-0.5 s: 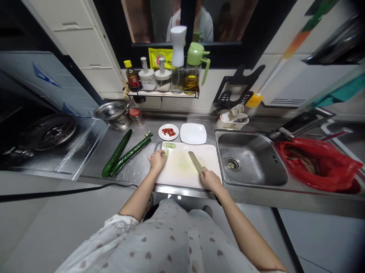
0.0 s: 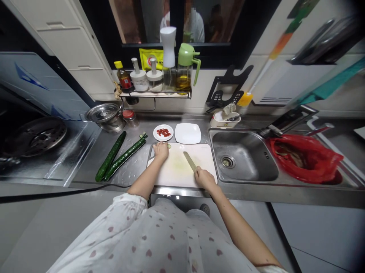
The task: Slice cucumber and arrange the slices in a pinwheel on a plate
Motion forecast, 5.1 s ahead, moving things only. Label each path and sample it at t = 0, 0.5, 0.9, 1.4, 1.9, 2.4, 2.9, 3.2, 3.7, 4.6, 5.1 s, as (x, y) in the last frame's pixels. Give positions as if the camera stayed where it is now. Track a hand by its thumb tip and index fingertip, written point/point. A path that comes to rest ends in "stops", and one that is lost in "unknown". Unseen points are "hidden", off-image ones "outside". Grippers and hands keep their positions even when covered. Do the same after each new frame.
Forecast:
kitchen knife: (192, 164) (192, 164) (192, 165) (189, 172) (187, 173) (188, 174) (187, 172) (185, 172) (185, 171) (188, 168) (188, 169)
round cucumber slice: (169, 146) (171, 149) (178, 163) stops
left hand: (168, 146)/(168, 145) (169, 149)/(170, 148) (175, 162)/(176, 161) (172, 160)/(174, 160) stops
right hand: (197, 172)/(197, 172) (197, 171)/(197, 172) (196, 172)/(197, 171) (195, 179)/(196, 180) (194, 180)/(194, 180) (196, 182)/(195, 181) (195, 180)/(193, 179) (195, 180)/(192, 178) (195, 180)/(193, 178) (197, 172)/(194, 171) (199, 174)/(196, 173)

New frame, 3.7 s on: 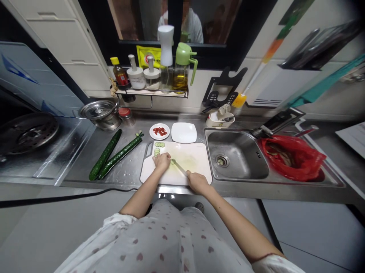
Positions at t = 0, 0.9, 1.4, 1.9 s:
kitchen knife: (181, 169) (183, 166) (184, 167) (189, 172)
right hand: (190, 178)/(188, 176) (193, 171)/(190, 170) (195, 172)/(191, 171) (199, 179)/(198, 178)

